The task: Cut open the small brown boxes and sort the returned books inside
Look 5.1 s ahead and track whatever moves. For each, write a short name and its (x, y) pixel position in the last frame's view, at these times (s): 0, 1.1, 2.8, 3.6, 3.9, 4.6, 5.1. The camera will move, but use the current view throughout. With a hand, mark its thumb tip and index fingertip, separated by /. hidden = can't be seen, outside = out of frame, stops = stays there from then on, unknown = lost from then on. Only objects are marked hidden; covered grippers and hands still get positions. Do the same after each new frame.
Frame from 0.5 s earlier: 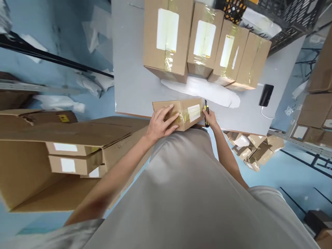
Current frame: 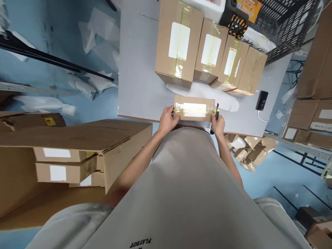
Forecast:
small brown cardboard box: (194, 110) (193, 112) (194, 110) (190, 113) (184, 111) (204, 111) (205, 111)
black and yellow utility knife: hidden (215, 118) (177, 109) (217, 120) (218, 117) (224, 113) (224, 115)
left hand: (179, 115)/(177, 106) (176, 106)/(172, 112) (175, 111)/(175, 106) (170, 110)/(170, 107) (162, 108)/(161, 104) (189, 114)/(188, 102) (191, 115)/(193, 98)

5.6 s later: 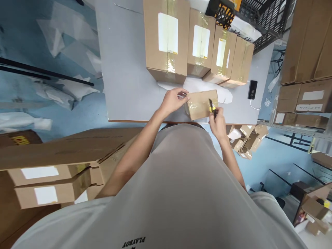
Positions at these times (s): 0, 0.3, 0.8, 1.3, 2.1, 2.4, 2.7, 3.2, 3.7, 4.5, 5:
black and yellow utility knife: (213, 109) (194, 112) (192, 112) (190, 110) (222, 115) (219, 115) (218, 112) (217, 111) (217, 111) (227, 108) (224, 111)
left hand: (189, 98)/(188, 94) (190, 98)/(188, 94) (191, 98)/(188, 95) (189, 98)/(189, 95) (191, 97)/(190, 87) (215, 110)/(214, 105) (215, 110)/(213, 105) (213, 109)/(213, 105) (214, 109)/(214, 105) (191, 100)/(190, 96) (172, 108)/(174, 108)
right hand: (212, 112)/(211, 107) (194, 115)/(191, 114) (193, 116)/(191, 114) (191, 114)/(191, 113) (222, 112)/(219, 111) (219, 116)/(215, 112) (218, 114)/(214, 108) (217, 114)/(213, 111) (218, 116)/(216, 114) (226, 110)/(228, 106) (211, 105)/(216, 96)

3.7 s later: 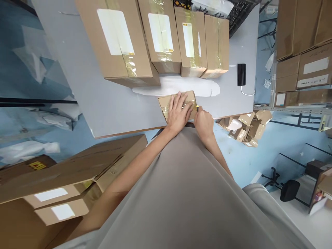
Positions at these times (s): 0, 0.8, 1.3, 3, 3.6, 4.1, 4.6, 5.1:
small brown cardboard box: (177, 107) (181, 106) (180, 106) (160, 111) (160, 112) (160, 113) (158, 111) (160, 110)
black and yellow utility knife: (198, 109) (215, 100) (212, 105) stops
left hand: (194, 107)/(194, 102) (162, 104)/(162, 98) (151, 114)/(155, 113) (140, 110)/(142, 114) (142, 108)/(139, 117) (146, 108)/(145, 117) (145, 113)/(143, 116) (146, 130)/(145, 131)
right hand: (200, 114)/(198, 112) (214, 103)/(217, 98) (192, 103)/(196, 91) (181, 99)/(187, 104) (179, 100)/(185, 111) (178, 99)/(182, 111) (179, 93)/(180, 105) (168, 91)/(175, 85)

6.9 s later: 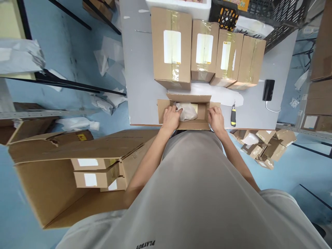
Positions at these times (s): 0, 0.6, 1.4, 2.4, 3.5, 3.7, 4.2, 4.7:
small brown cardboard box: (189, 113) (193, 117) (193, 117) (193, 117) (191, 113) (191, 112) (192, 115) (192, 121)
white foam wrapping sheet: (187, 111) (195, 113) (210, 101) (237, 104) (238, 100) stops
pink and yellow book: hidden hidden hidden (204, 111) (193, 110) (194, 111) (198, 112) (194, 105)
left hand: (179, 116)/(183, 110) (193, 115)/(193, 115) (192, 104)/(189, 102) (207, 106)/(206, 99) (198, 113)/(198, 108) (197, 113)/(197, 109) (193, 113)/(195, 115) (187, 102)/(184, 101)
right hand: (210, 114)/(205, 111) (198, 118)/(197, 108) (215, 106)/(216, 98) (240, 110)/(241, 101) (206, 117)/(203, 116) (206, 117)/(204, 115) (208, 113)/(205, 111) (203, 105)/(205, 106)

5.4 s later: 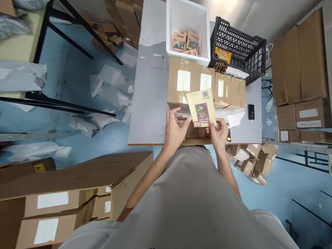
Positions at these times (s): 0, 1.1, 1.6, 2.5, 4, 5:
pink and yellow book: (201, 109) (211, 115) (211, 116) (211, 119) (215, 115) (219, 115)
left hand: (190, 117)/(185, 108) (200, 124)/(195, 115) (203, 124)/(199, 122) (207, 126)/(202, 123) (215, 127)/(210, 119) (215, 121)/(211, 113)
right hand: (210, 119)/(211, 121) (214, 122)/(210, 124) (220, 121)/(224, 110) (219, 122)/(215, 119) (222, 120)/(214, 123) (219, 118)/(218, 118)

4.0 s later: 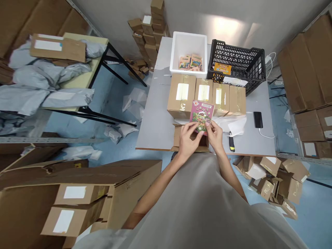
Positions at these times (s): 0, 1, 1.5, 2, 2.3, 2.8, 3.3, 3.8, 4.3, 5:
pink and yellow book: (201, 118) (207, 118) (192, 123) (191, 126) (195, 126) (198, 122) (195, 126) (200, 127) (210, 123) (203, 111)
left hand: (201, 130)/(199, 122) (200, 123)/(198, 116) (198, 119)/(201, 120) (193, 122)/(194, 119) (188, 122)/(187, 118) (188, 127)/(186, 122) (185, 124)/(185, 125) (208, 140)/(206, 130) (208, 134)/(214, 126) (194, 115)/(196, 108)
right hand: (206, 122)/(203, 127) (207, 122)/(210, 122) (191, 137)/(188, 139) (193, 140)/(190, 141) (209, 128)/(206, 127) (209, 127)/(209, 120) (203, 128)/(203, 129) (198, 125)/(196, 127) (206, 124)/(201, 124) (211, 115)/(210, 109)

